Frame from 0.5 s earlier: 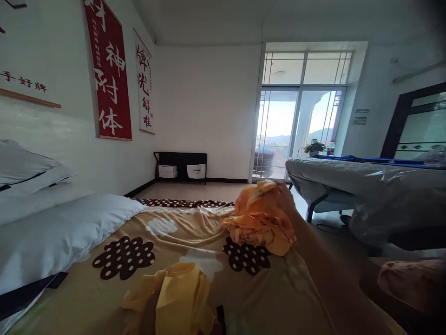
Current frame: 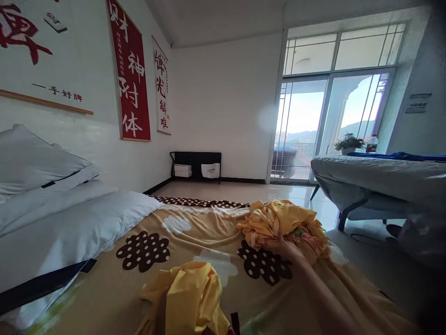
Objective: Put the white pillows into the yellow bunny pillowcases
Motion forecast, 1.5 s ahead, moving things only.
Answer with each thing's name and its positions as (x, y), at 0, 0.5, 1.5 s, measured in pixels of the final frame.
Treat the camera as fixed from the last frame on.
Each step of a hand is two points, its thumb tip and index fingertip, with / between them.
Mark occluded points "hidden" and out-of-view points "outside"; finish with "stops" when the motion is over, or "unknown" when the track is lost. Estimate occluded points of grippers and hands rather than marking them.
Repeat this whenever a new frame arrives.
yellow bunny pillowcase: hidden outside (222, 332)
pile of yellow pillowcases: (288, 233) (302, 247) hidden

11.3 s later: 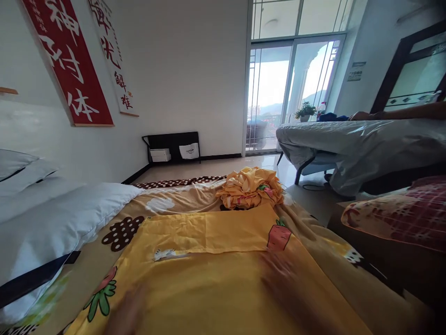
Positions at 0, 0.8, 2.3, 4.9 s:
yellow bunny pillowcase: (209, 274) (209, 274) (209, 274) (210, 258)
right hand: (260, 274)/(256, 255) (252, 218)/(255, 212) (256, 220)/(258, 212) (204, 264)/(198, 256)

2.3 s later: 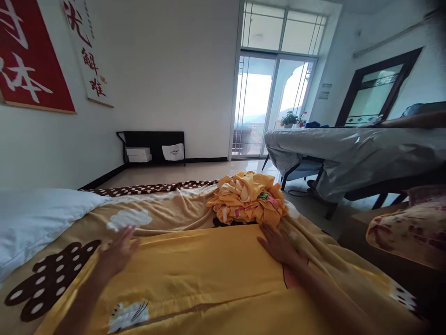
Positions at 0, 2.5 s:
yellow bunny pillowcase: (202, 288) (204, 307)
left hand: (140, 237)/(141, 230) (195, 303)/(195, 300)
right hand: (259, 237)/(260, 226) (196, 330)/(186, 316)

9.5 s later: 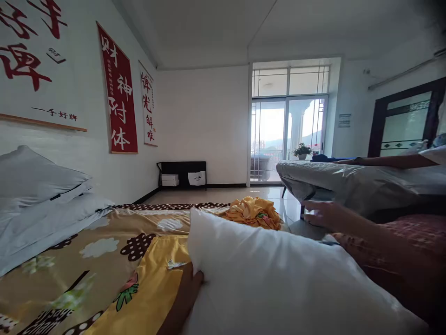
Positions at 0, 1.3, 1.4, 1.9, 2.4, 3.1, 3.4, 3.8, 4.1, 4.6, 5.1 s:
yellow bunny pillowcase: (153, 288) (153, 288) (153, 288) (153, 288) (153, 288) (153, 288) (153, 288) (164, 265) (163, 264) (156, 268) (148, 272)
white pillow with dark stripe: hidden (312, 283) (311, 283) (313, 285) (314, 286) (279, 262) (275, 260) (268, 257) (267, 252) (249, 248) (239, 252)

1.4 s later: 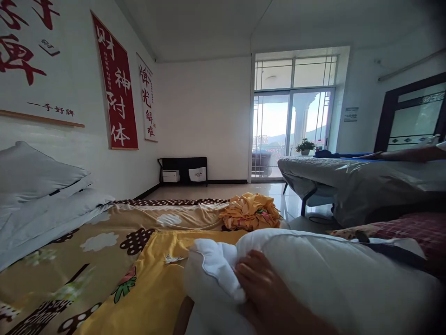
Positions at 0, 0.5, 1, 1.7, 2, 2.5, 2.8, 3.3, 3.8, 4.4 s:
yellow bunny pillowcase: (153, 287) (153, 287) (153, 287) (153, 287) (153, 287) (160, 261) (160, 260) (153, 263) (146, 267) (151, 258)
white pillow with dark stripe: (307, 284) (309, 285) (310, 285) (277, 259) (272, 257) (266, 253) (265, 249) (246, 244) (236, 249) (249, 253)

